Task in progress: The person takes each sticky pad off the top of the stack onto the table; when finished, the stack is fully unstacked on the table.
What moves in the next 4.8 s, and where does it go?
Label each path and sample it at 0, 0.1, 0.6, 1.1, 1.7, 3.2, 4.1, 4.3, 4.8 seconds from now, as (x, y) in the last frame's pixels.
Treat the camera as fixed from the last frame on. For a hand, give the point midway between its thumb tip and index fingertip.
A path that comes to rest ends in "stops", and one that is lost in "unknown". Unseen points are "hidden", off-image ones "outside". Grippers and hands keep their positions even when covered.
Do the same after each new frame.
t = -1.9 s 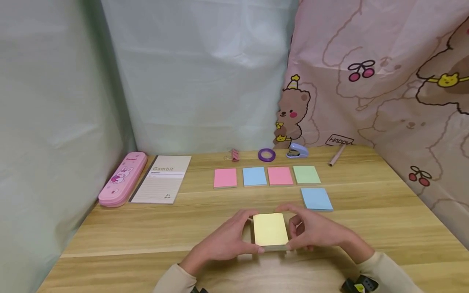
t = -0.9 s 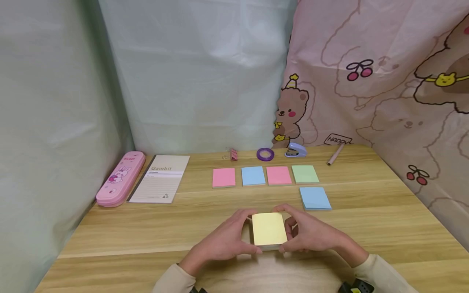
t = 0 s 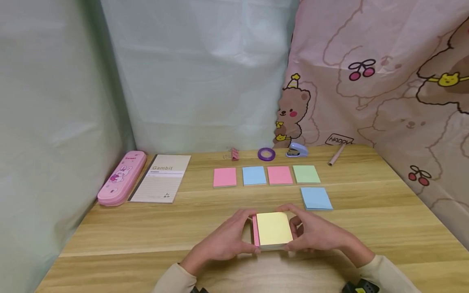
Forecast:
yellow sticky note pad: (274, 228) (276, 227) (285, 210) (292, 194) (287, 197) stops
pink sticky note pad: (256, 231) (256, 231) (256, 231) (256, 231) (256, 231) (256, 231) (256, 231) (256, 231) (272, 233)
right hand: (272, 229) (274, 228) (284, 210) (290, 194) (285, 197) (283, 196) (273, 231) stops

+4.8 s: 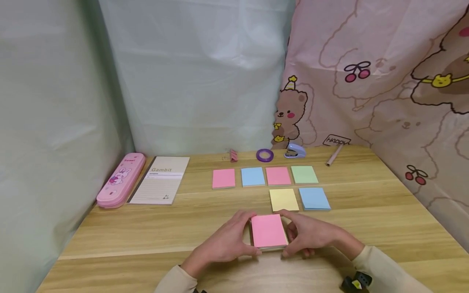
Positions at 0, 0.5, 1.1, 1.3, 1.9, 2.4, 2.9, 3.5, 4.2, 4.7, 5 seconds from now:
pink sticky note pad: (269, 230) (268, 231) (257, 217) (254, 205) (254, 198) stops
left hand: (251, 233) (251, 234) (241, 219) (238, 207) (238, 198) (240, 200) (238, 200) (251, 228) (254, 236) stops

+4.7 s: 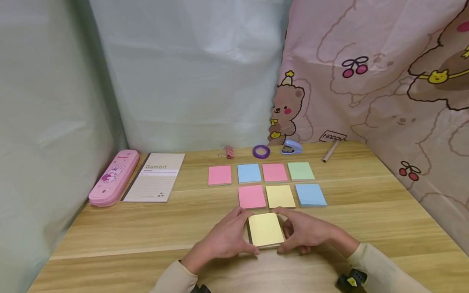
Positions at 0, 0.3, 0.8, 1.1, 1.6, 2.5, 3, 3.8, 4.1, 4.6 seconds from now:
yellow sticky note pad: (266, 230) (265, 229) (264, 228) (263, 227) (261, 228) (255, 226) (239, 211) (219, 199) stops
left hand: (250, 234) (249, 233) (246, 231) (245, 230) (244, 231) (240, 229) (224, 214) (205, 203) stops

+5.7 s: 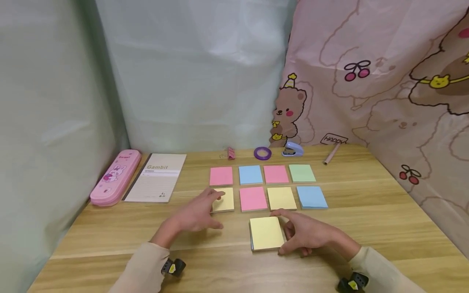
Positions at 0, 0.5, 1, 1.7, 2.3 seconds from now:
yellow sticky note pad: (267, 233) (267, 233) (267, 233) (264, 234) (250, 231)
left hand: (216, 210) (250, 234) (252, 237) (248, 238) (236, 233)

